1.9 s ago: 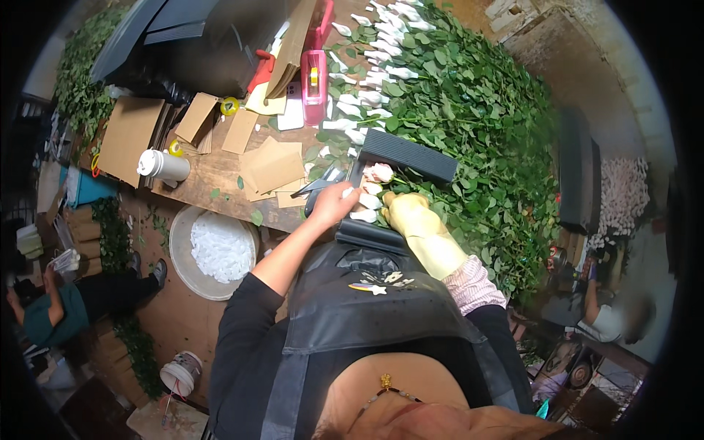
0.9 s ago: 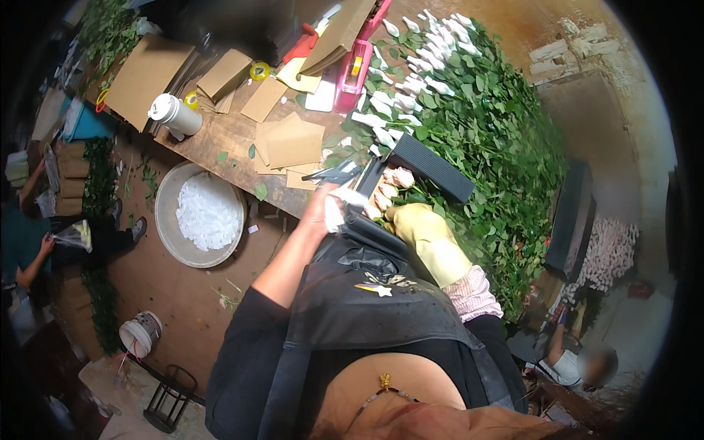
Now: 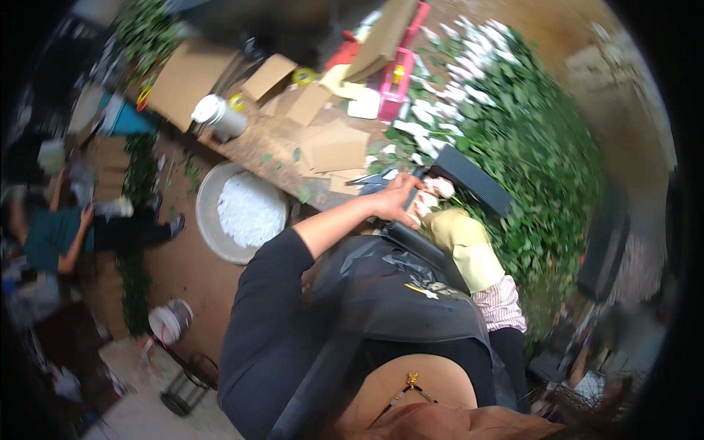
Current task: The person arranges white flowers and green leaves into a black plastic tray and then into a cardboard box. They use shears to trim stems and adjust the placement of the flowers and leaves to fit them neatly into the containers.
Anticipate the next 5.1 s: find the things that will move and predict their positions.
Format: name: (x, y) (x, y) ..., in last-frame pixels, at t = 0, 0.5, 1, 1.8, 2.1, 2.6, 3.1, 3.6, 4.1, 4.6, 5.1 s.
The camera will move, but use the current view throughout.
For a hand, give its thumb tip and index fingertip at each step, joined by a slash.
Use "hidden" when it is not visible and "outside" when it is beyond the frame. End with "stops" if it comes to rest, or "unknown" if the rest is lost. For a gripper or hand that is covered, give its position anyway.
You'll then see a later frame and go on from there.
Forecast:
black corrugated wrapper: (469, 181) (469, 181) (469, 181) (469, 181) (469, 181) (469, 181) (469, 181) (443, 215) (450, 211) stops
left hand: (413, 229)/(420, 185) (406, 230)/(421, 187) (415, 219)/(421, 192) (419, 210)/(417, 197) (425, 208)/(423, 185) (428, 201)/(425, 182) (430, 202)/(424, 183) (430, 201)/(424, 182) (426, 192)/(431, 179) (445, 178)/(428, 173) (438, 225)/(458, 198)
right hand: (432, 239)/(432, 231) (425, 224)/(426, 217) (433, 220)/(434, 211) (437, 210)/(446, 196) (438, 205)/(440, 199) (461, 205)/(458, 193) (443, 204)/(438, 187) (439, 290)/(441, 294) (466, 251)/(471, 237) (457, 264)/(460, 252) (462, 239)/(468, 223)

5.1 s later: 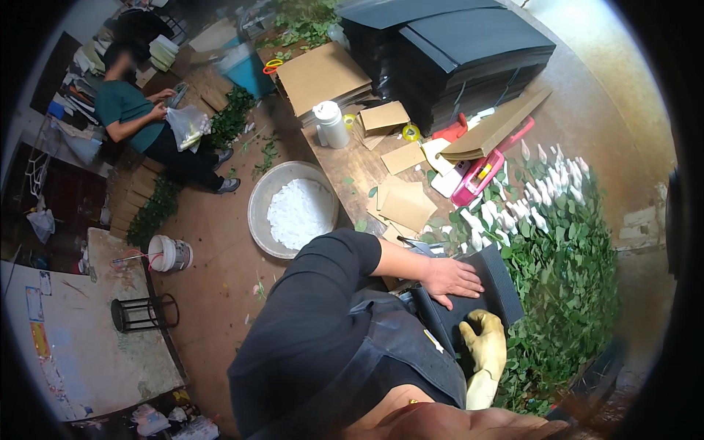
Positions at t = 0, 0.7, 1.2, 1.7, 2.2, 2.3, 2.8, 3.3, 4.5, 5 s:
black corrugated wrapper: (468, 299) (493, 292) (496, 296) (480, 301) (480, 301) (458, 310) (473, 304) stops
small cardboard rectangle: (408, 208) (409, 203) (416, 205) (456, 294) (458, 289) (452, 292) (463, 289) stops
left hand: (450, 309)/(478, 294) (462, 304)/(482, 298) (463, 308)/(481, 302) (446, 304)/(467, 298) (438, 286)/(448, 284) (436, 289)/(446, 284) (427, 307)/(442, 283) (409, 289)/(422, 283) (425, 305)/(442, 281) (434, 302)/(449, 283)
right hand: (464, 328)/(476, 318) (412, 219)/(414, 207) (423, 217)/(427, 216) (461, 297)/(453, 309) (457, 296)/(445, 319) (485, 288)/(483, 299) (510, 318)/(510, 318) (588, 250)/(594, 239) (543, 301)/(544, 292) (551, 310)/(552, 302)

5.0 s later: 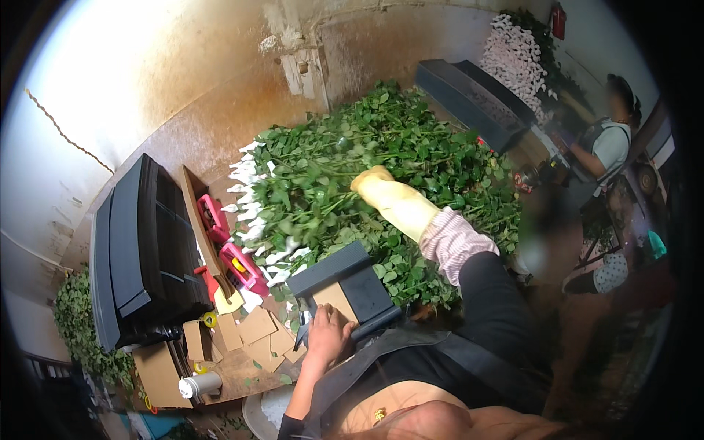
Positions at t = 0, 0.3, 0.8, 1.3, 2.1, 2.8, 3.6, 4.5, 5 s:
long-stemmed rose: (290, 246) (323, 296) (338, 281) (353, 322) (352, 324) (346, 326) (342, 331) stops
long-stemmed rose: hidden hidden hidden hidden (259, 238) (344, 320) hidden hidden hidden
leafy rose stems: hidden hidden hidden hidden hidden hidden (326, 206) (332, 235) hidden
pair of long-stemmed roses: hidden hidden hidden hidden hidden hidden hidden (247, 165) (271, 260)
left hand: (352, 324)/(336, 308) (353, 323)/(337, 307) (351, 326)/(333, 304) (353, 329)/(339, 304) (348, 332)/(344, 321) (350, 329)/(345, 311) (344, 324)/(342, 318) stops
right hand: (367, 192)/(360, 190) (392, 208)/(375, 204) (431, 224)/(420, 221) (445, 287)/(438, 282) (385, 160)/(389, 160) (467, 253)/(466, 247) (359, 214)/(342, 196) (344, 137)/(334, 126) (390, 182)/(373, 167)

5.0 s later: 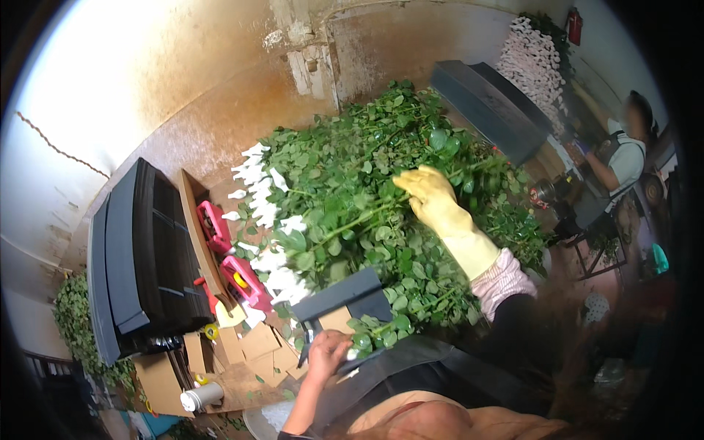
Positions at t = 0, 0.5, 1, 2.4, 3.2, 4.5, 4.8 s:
pair of long-stemmed roses: (280, 275) (343, 343) (348, 326) (341, 323) (341, 329) stops
long-stemmed rose: hidden hidden hidden (290, 273) (321, 318) (339, 311) (336, 311)
bunch of white bud sleeves: hidden hidden hidden hidden hidden (338, 310) (311, 333)
left hand: (350, 345)/(348, 339) (353, 338)/(333, 308) (353, 341)/(342, 320) (346, 328)/(332, 307) (349, 328)/(338, 312) (331, 312)/(332, 319) (315, 325)/(316, 331)
right hand: (413, 198)/(396, 179) (467, 258)/(454, 256) (473, 271)/(464, 258) (409, 231)/(402, 226) (434, 273)/(421, 271) (364, 303)/(363, 294) (360, 306)/(362, 295)

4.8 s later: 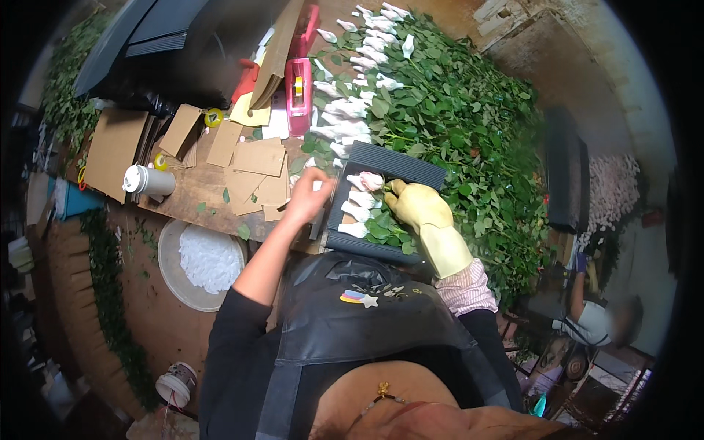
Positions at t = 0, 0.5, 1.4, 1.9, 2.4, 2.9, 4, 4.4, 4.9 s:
bunch of white bud sleeves: (318, 186) (324, 189) (324, 216) (339, 205) (339, 218) (326, 236) hidden hidden hidden
left hand: (329, 180)/(323, 186) (339, 179)/(339, 191) (325, 182)/(323, 196) (355, 204)/(343, 206) (352, 225)/(338, 218) (320, 205)/(324, 211) (343, 227)/(348, 182) (350, 237)/(345, 186) (356, 224)/(350, 186)
right hand: (390, 195)/(394, 188) (386, 195)/(395, 189) (384, 208)/(395, 190) (377, 224)/(382, 214) (378, 234)/(381, 226) (374, 234)/(378, 227) (368, 236)/(367, 233) (374, 229)/(376, 222) (373, 225)/(371, 219)

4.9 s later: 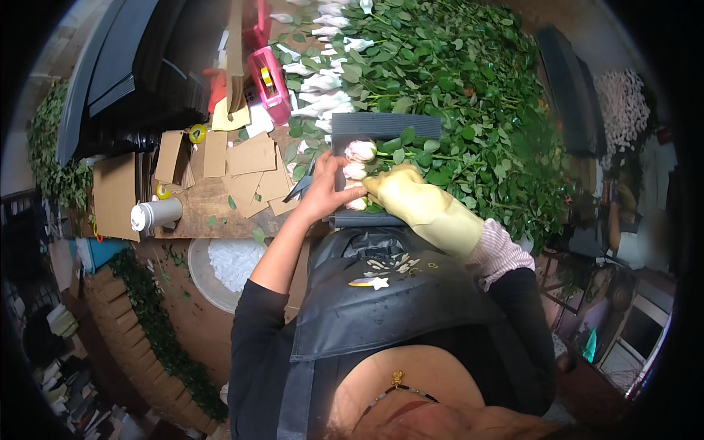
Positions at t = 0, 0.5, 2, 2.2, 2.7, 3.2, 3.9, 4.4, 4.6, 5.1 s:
black corrugated wrapper: (385, 128) (385, 128) (385, 128) (385, 128) (385, 128) (385, 128) (385, 128) (385, 128) (385, 180) (379, 188)
small cardboard rectangle: (251, 155) (251, 155) (251, 155) (251, 155) (262, 154) (260, 152) (377, 172) (368, 181) (370, 180) (368, 166)
left hand: (362, 196)/(347, 160) (365, 190)/(355, 165) (365, 167)/(352, 155) (367, 167)/(353, 154) (261, 166)/(256, 140) (263, 169)/(255, 143) (355, 194)/(342, 155) (369, 196)/(371, 146) (366, 199)/(369, 150) (363, 173)/(369, 139)
right hand: (379, 194)/(376, 188) (380, 177)/(379, 173) (388, 157)/(373, 142) (382, 159)/(367, 145) (405, 177)/(399, 152) (396, 189)/(392, 164) (390, 170)/(386, 171) (386, 167)/(396, 183) (409, 226)/(416, 243) (393, 185)/(393, 157)

